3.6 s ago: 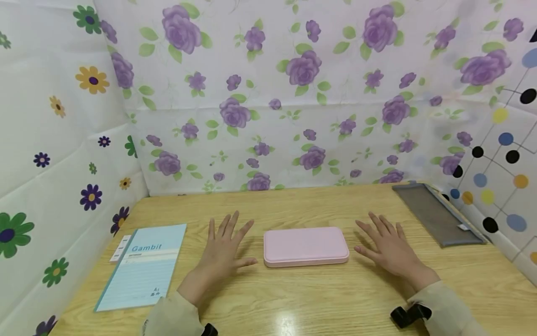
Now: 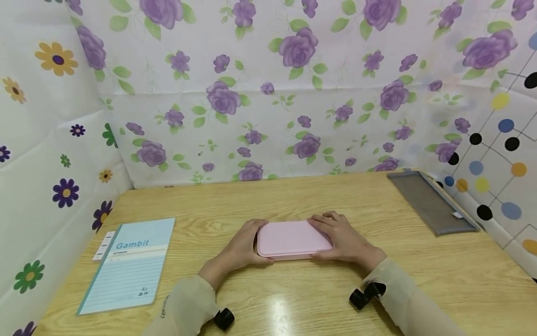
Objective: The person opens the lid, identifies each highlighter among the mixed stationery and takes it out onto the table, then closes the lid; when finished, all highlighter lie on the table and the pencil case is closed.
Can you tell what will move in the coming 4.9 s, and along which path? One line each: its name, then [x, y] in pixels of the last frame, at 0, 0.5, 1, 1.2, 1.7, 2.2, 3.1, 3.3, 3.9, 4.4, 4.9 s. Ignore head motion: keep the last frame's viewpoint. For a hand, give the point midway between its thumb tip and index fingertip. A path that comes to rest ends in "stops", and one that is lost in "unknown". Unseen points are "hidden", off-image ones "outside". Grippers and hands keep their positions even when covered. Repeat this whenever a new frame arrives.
pink plastic pencil case: [297, 240] [297, 240] [297, 241] [297, 240] [298, 241] [299, 241] [299, 236] [299, 235] [299, 231] stops
right hand: [306, 235] [306, 235] [306, 233] [306, 233] [308, 232] [315, 229] [319, 206] [319, 201] [317, 193] [314, 191] [311, 198]

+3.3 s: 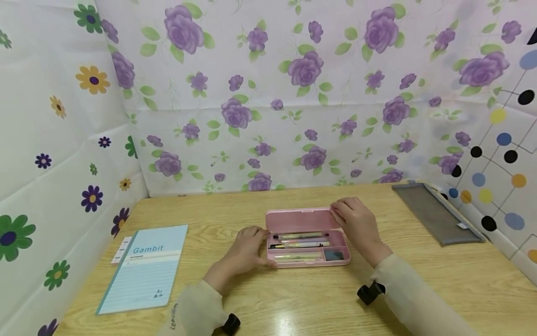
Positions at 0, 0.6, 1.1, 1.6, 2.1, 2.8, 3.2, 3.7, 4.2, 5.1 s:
right hand: [326, 208] [324, 201] [321, 200] [318, 207] [319, 209] [321, 205] [327, 204] [328, 220] [325, 234] [319, 238]

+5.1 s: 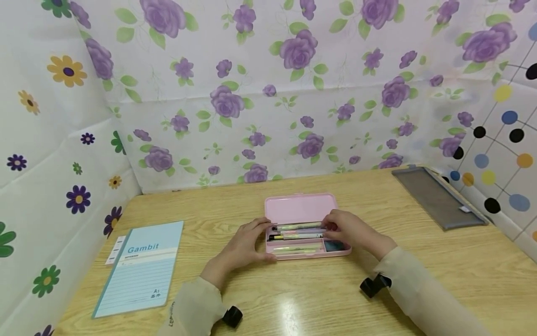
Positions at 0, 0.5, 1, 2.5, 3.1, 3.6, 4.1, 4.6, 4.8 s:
pink and purple highlighter: [300, 231] [302, 232] [305, 232] [342, 214] [365, 217] [371, 227] [369, 228] [370, 230] [376, 230]
right hand: [318, 230] [318, 231] [319, 227] [356, 211] [378, 215] [382, 225] [378, 227] [377, 224] [376, 219]

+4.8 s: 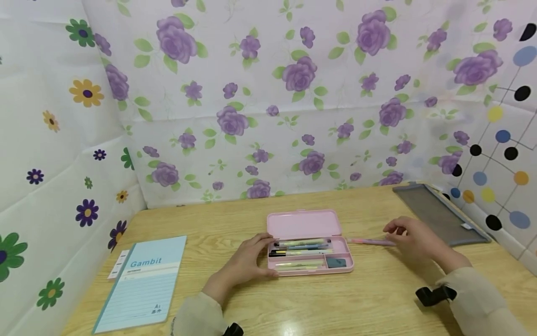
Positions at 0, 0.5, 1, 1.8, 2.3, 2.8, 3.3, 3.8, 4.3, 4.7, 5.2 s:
white and yellow highlighter: [310, 252] [310, 252] [310, 252] [310, 252] [309, 252] [309, 250] [319, 243] [334, 234] [353, 229] [365, 228] [371, 230]
right hand: [378, 233] [363, 229] [340, 237] [323, 247] [320, 249] [323, 249] [332, 242] [346, 234] [365, 231] [376, 232] [382, 232]

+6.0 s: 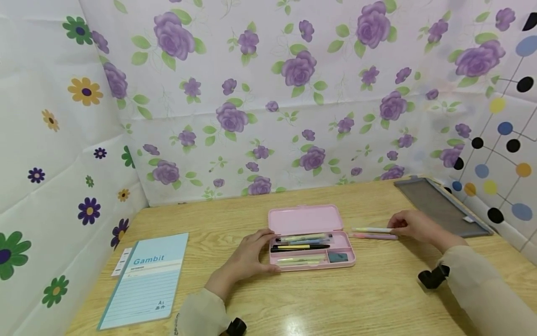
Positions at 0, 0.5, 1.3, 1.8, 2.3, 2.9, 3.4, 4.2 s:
right hand: [383, 230] [382, 227] [371, 214] [348, 215] [325, 226] [314, 234] stops

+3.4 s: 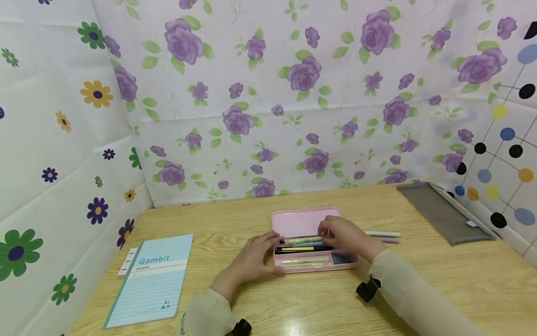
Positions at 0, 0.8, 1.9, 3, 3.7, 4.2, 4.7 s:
pastel yellow-green highlighter: [305, 240] [305, 243] [324, 234] [362, 231] [376, 239] [375, 244] [375, 245]
right hand: [317, 237] [319, 238] [338, 232] [379, 231] [389, 241] [387, 245] [386, 247]

